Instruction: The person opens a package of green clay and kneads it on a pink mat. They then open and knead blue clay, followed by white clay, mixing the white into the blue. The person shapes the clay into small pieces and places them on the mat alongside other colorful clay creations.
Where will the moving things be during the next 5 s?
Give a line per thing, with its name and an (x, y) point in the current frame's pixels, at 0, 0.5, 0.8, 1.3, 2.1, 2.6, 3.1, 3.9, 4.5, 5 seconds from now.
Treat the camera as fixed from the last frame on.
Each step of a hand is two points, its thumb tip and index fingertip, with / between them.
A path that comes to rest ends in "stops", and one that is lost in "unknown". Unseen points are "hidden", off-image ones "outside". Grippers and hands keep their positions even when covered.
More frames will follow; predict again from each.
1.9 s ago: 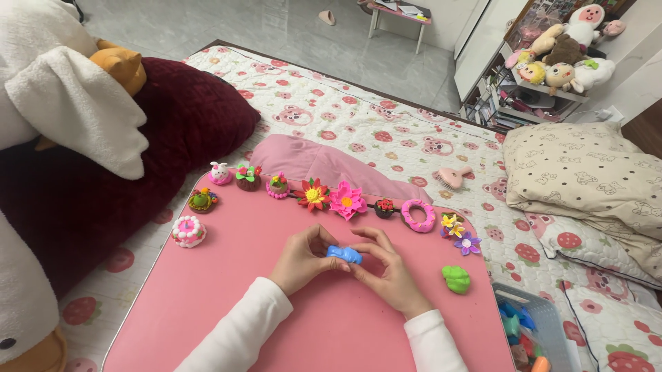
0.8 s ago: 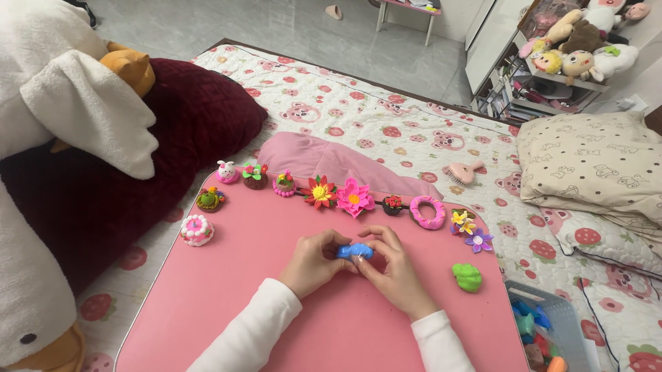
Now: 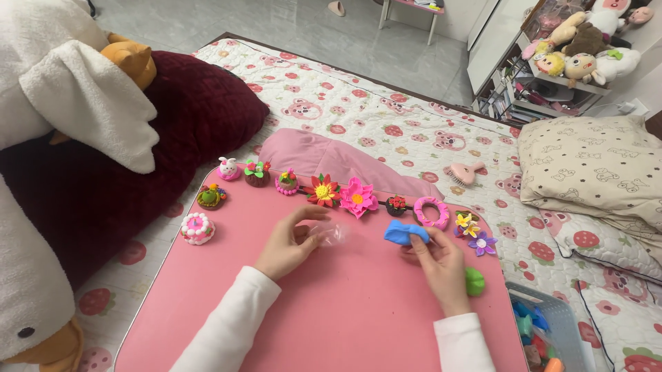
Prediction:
blue clay lump: (405, 234) (356, 248) (363, 252) (366, 254) (403, 244) (364, 248) (375, 244) (373, 241) (354, 247) (354, 247)
small clear plastic wrapper: (330, 235) (329, 284) (330, 286) (334, 287) (320, 260) (337, 275) (337, 238) (342, 244) (344, 249) (349, 248)
left hand: (319, 237)/(328, 217) (356, 248)/(353, 243) (356, 247)/(351, 248) (358, 250)/(354, 250) (331, 221)/(331, 221) (355, 242)/(352, 230) (329, 213)/(349, 222) (359, 261)/(354, 223) (361, 269)/(357, 234) (362, 260)/(361, 236)
right hand: (411, 238)/(409, 232) (357, 262)/(355, 237) (354, 261)/(355, 242) (358, 265)/(361, 246) (391, 243)/(399, 230) (352, 256)/(354, 234) (371, 247)/(373, 235) (377, 241)/(380, 232) (363, 251)/(370, 242) (353, 262)/(348, 251)

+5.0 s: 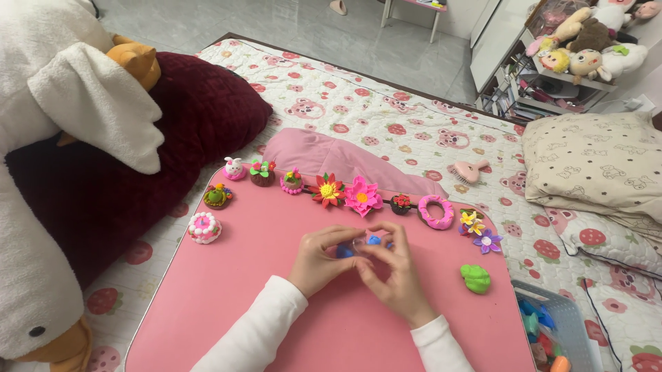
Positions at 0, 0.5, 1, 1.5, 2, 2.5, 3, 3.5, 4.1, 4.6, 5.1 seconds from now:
blue clay lump: (359, 246) (372, 253) (381, 243) stops
small clear plastic wrapper: (354, 248) (390, 248) (565, 343) hidden hidden hidden hidden hidden hidden hidden hidden
zip bag of white clay: hidden outside outside outside (561, 367) outside outside (575, 287) (339, 235) (343, 244) (333, 259)
left hand: (367, 260)/(366, 235) (348, 234)/(361, 227) (354, 230)/(365, 234) (352, 232)/(364, 239) (356, 235)/(368, 244) (356, 236)/(368, 245) (352, 238)/(361, 232) (378, 256)/(388, 227) (342, 255)/(339, 203) (351, 230)/(329, 238) (357, 233)/(341, 249)
right hand: (359, 262)/(353, 250) (402, 252)/(400, 250) (582, 338)/(592, 332) outside outside outside outside outside (375, 214)/(366, 201) (359, 241)/(354, 249) (354, 246)/(363, 260)

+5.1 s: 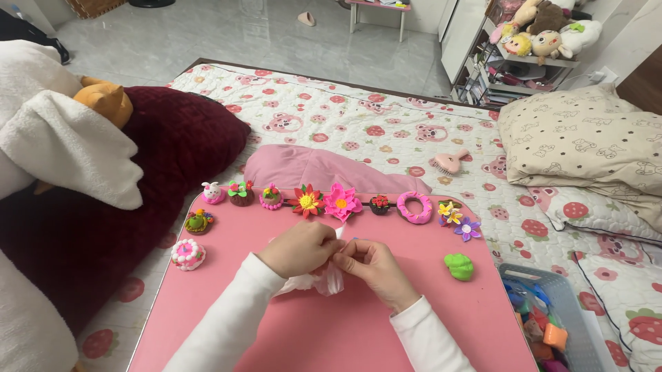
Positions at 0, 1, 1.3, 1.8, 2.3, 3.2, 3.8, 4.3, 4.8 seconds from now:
zip bag of white clay: (313, 271) (313, 264) (326, 260) (330, 258) (319, 259) (315, 256) (315, 258) (320, 257) (321, 262)
left hand: (337, 242)/(323, 259) (341, 252)/(329, 260) (335, 254)/(327, 260) (324, 291)/(319, 225) (320, 282)/(312, 238) (323, 282)/(310, 242) (319, 283)/(308, 242) (321, 287)/(312, 237) (319, 287)/(309, 242)
right hand: (334, 255)/(345, 267) (344, 256)/(349, 264) (356, 256)/(364, 262) (356, 264)/(354, 256) (326, 273)/(319, 243) (327, 274)/(318, 254) (324, 278)/(318, 249) (321, 278)/(321, 261) (332, 284)/(331, 271)

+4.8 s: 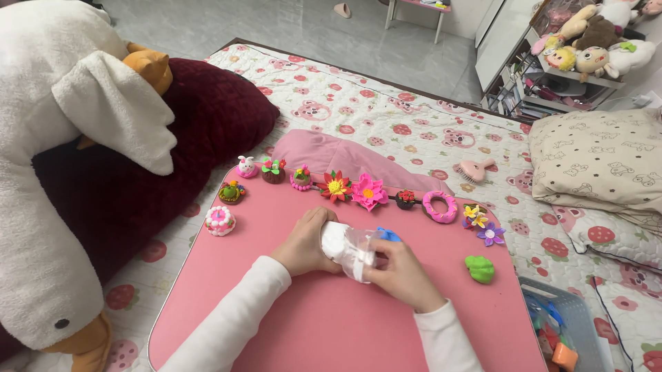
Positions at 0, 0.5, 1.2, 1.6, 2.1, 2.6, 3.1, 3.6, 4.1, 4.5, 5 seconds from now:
blue clay lump: (388, 237) (388, 237) (388, 237) (388, 237) (388, 237) (388, 237) (388, 237) (388, 237) (382, 237) (367, 229) (354, 235)
zip bag of white clay: (345, 248) (340, 236) (340, 238) (343, 266) (351, 270) (374, 283) (457, 367) outside hidden hidden hidden
small piece of white clay: hidden (418, 228) (391, 239) (391, 239) (391, 239) (391, 239) (391, 239) (391, 239) (393, 238) (377, 234) (364, 234)
left hand: (342, 271)/(336, 227) (338, 264)/(326, 221) (334, 262)/(331, 221) (342, 248)/(352, 222) (341, 232)/(339, 234) (359, 254)/(362, 261) (455, 322)/(455, 331) (413, 251)/(413, 249) (397, 250)/(381, 232) (375, 243)/(370, 223) (368, 248)/(361, 232)
right hand: (357, 270)/(357, 257) (407, 231)/(410, 222) (400, 236)/(408, 197) (378, 236)/(379, 236) (387, 241)/(392, 245) (398, 265)/(400, 274) (486, 342)/(470, 347) outside outside (388, 241)/(383, 219) (364, 236)/(360, 230)

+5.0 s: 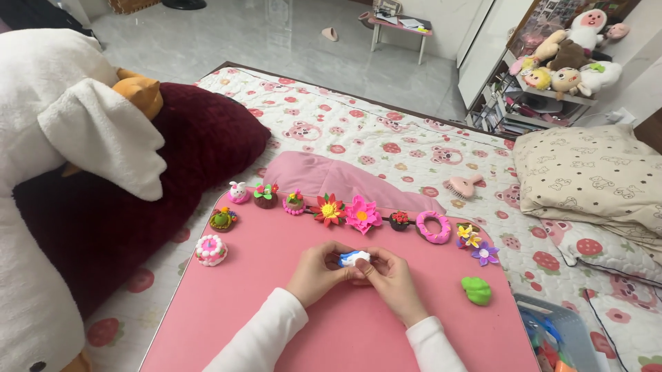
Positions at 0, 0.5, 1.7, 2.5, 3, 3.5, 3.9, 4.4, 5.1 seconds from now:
blue clay lump: (349, 259) (349, 264) hidden (358, 250) (358, 253) (364, 263) (362, 257) (359, 265) (366, 260)
small piece of white clay: (359, 257) (369, 259) (358, 256) (358, 249) (346, 245) (354, 256) (347, 248) (356, 257) (373, 250)
left hand: (363, 273)/(355, 255) (356, 260)/(352, 265) (359, 256)/(359, 253) (349, 254)/(355, 251) (354, 251)/(353, 252) (362, 275)/(359, 263) (357, 255)/(356, 263) (353, 270)/(358, 277) (361, 257)/(361, 270)
right hand: (359, 260)/(355, 254) (376, 250)/(376, 257) (361, 255)/(358, 260) (366, 256)/(370, 234) (360, 258)/(371, 228) (364, 258)/(364, 257) (380, 265)/(365, 246) (359, 260)/(350, 249) (373, 250)/(375, 250)

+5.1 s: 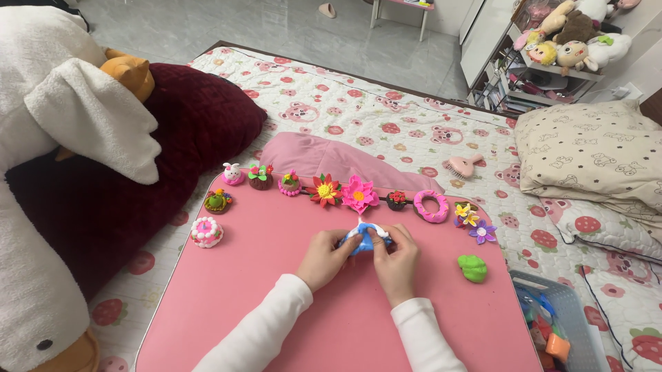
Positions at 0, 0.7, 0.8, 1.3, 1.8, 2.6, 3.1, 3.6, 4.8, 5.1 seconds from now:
blue clay lump: (363, 239) (357, 228) (355, 229) (361, 244) (361, 230) (372, 230) (359, 218) (357, 221) (376, 224) (359, 218)
small piece of white clay: (370, 229) (358, 220) (357, 221) (364, 239) hidden hidden hidden hidden hidden hidden
left hand: (358, 236)/(358, 249) (363, 228)/(361, 226) (360, 229)/(354, 225) (363, 225)/(356, 237) (360, 229)/(354, 228) (370, 233)/(366, 224) (365, 221)/(363, 214) (359, 217)/(361, 225) (364, 227)/(365, 229) (353, 214)/(363, 209)
right hand: (370, 229)/(372, 229) (351, 239)/(356, 222) (351, 238)/(354, 226) (372, 236)/(362, 232) (356, 232)/(355, 217) (372, 232)/(374, 223) (366, 226)/(360, 204) (354, 234)/(359, 206) (389, 231)/(390, 216) (365, 235)/(362, 207)

